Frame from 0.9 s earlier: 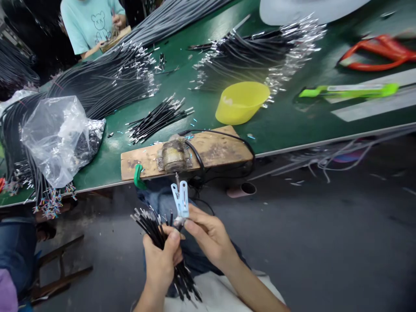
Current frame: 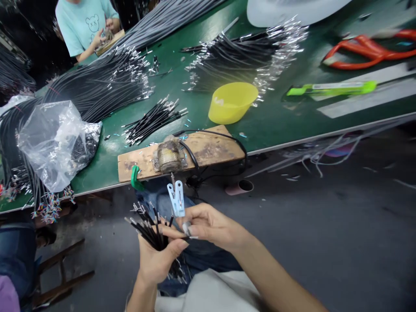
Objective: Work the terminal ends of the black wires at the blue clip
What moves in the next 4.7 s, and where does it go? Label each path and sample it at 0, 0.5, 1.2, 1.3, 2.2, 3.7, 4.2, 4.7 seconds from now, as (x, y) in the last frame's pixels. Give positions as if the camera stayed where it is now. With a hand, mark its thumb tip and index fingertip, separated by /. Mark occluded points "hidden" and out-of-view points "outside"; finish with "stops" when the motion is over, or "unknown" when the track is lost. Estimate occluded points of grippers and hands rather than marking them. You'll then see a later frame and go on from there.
bundle of short black wires: (161, 244) (153, 233) (162, 242) (165, 245) (166, 246) (157, 240) (161, 247) (165, 249)
left hand: (184, 235)/(184, 240) (176, 221)/(176, 226) (186, 232)/(185, 241) (185, 236)/(183, 242) (187, 235)/(183, 245) (177, 226)/(176, 240) (178, 232)/(176, 233) (172, 226)/(178, 239)
right hand: (192, 230)/(190, 237) (178, 181)/(165, 195) (177, 231)/(177, 235) (176, 227)/(176, 238) (181, 216)/(175, 224) (187, 200)/(185, 211) (177, 219)/(180, 234) (183, 216)/(175, 221)

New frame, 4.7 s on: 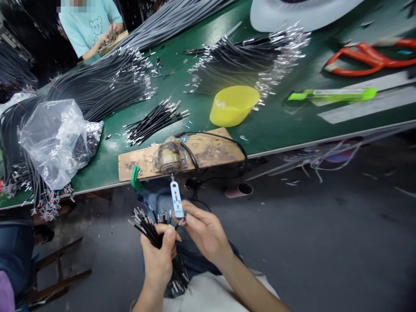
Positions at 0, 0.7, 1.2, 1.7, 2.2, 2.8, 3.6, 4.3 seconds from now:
bundle of short black wires: (162, 248) (155, 242) (147, 236) (154, 241) (158, 241) (154, 234) (165, 245) (164, 250)
left hand: (170, 226)/(176, 239) (177, 231)/(176, 234) (174, 228)/(172, 230) (183, 236)/(181, 239) (178, 232)/(181, 237) (180, 220)/(178, 225) (183, 234)/(183, 237) (167, 228)/(171, 240)
right hand: (182, 216)/(173, 221) (181, 222)/(178, 229) (175, 181)/(169, 198) (193, 185)/(180, 198) (182, 225)/(179, 233) (178, 184)/(164, 195) (170, 230)/(170, 231) (176, 221)/(163, 228)

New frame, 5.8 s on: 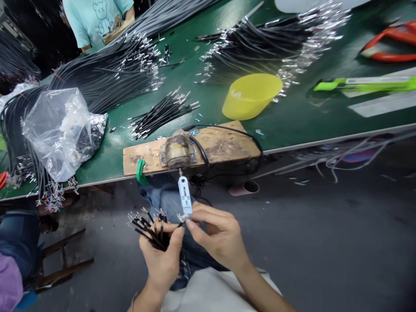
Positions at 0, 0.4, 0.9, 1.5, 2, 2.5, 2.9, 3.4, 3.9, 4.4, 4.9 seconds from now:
bundle of short black wires: (161, 241) (164, 241) (157, 237) (159, 232) (159, 234) (150, 234) (156, 227) (168, 239) (169, 245) (169, 247) (163, 242)
left hand: (179, 227)/(181, 233) (176, 225)/(177, 236) (182, 232)/(180, 236) (183, 223)/(182, 227) (177, 226)/(179, 234) (178, 223)/(177, 226) (184, 216)/(183, 221) (186, 230)/(193, 242) (173, 225)/(179, 237) (175, 222)/(180, 240) (174, 223)/(174, 236)
right hand: (184, 217)/(186, 230) (182, 220)/(182, 228) (184, 186)/(185, 200) (198, 177)/(182, 191) (184, 224)/(183, 228) (187, 180)/(167, 195) (188, 177)/(171, 190) (181, 226)/(182, 230) (183, 216)/(181, 225) (181, 222)/(179, 224) (190, 223)/(188, 228)

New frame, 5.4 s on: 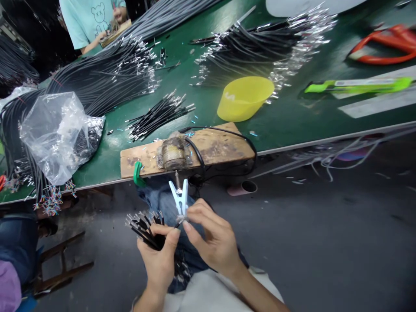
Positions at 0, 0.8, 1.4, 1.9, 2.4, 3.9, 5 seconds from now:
bundle of short black wires: (157, 243) (165, 240) (148, 236) (153, 236) (166, 243) (166, 243) (155, 235)
left hand: (175, 228)/(167, 236) (183, 232)/(181, 236) (181, 228)/(172, 231) (181, 226)/(180, 232) (182, 228)/(186, 242) (179, 232)/(182, 238) (182, 224)/(180, 231)
right hand: (185, 221)/(180, 227) (193, 224)/(186, 231) (185, 181)/(169, 193) (199, 187)/(180, 195) (175, 222)/(178, 230) (190, 223)/(184, 227) (189, 178)/(168, 191)

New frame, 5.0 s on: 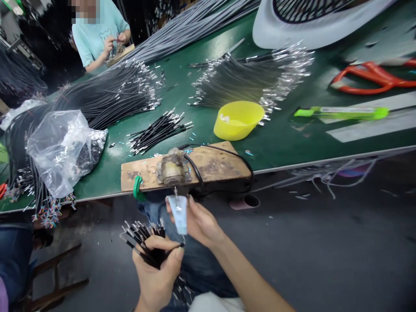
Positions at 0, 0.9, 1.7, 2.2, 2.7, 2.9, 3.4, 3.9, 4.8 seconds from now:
bundle of short black wires: (155, 255) (153, 263) (158, 257) (167, 270) (166, 266) (167, 268) (159, 260) (149, 253) (163, 264)
left hand: (181, 244)/(180, 251) (179, 252)/(181, 253) (177, 245)/(182, 240) (176, 247)/(179, 255) (172, 246)/(184, 263) (182, 250)/(193, 264) (179, 248)/(183, 251) (169, 239)/(174, 245) (170, 244)/(178, 263)
right hand: (188, 196)/(168, 207) (187, 203)/(167, 214) (192, 227)/(192, 232) (179, 235)/(183, 253) (183, 239)/(179, 241) (185, 235)/(186, 246) (185, 241)/(179, 242) (184, 205)/(178, 223) (175, 237)/(180, 230)

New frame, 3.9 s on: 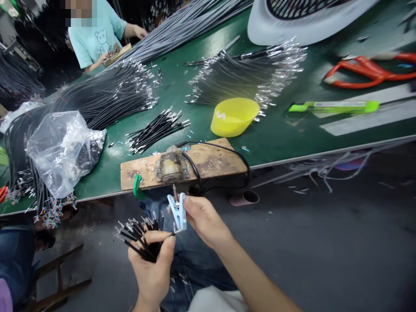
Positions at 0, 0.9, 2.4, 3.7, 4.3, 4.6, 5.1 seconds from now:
bundle of short black wires: (150, 250) (164, 260) (153, 251) (164, 258) (160, 257) (159, 257) (153, 248)
left hand: (170, 235)/(174, 241) (171, 240)/(179, 259) (179, 239)/(181, 239) (173, 240)/(178, 259) (185, 250)/(187, 254) (183, 253)/(183, 254) (177, 236)/(178, 235)
right hand: (182, 201)/(177, 220) (175, 233)/(180, 227) (187, 192)/(170, 201) (181, 236)/(179, 236) (192, 244)/(192, 250) (185, 231)/(184, 238) (180, 196)/(166, 203)

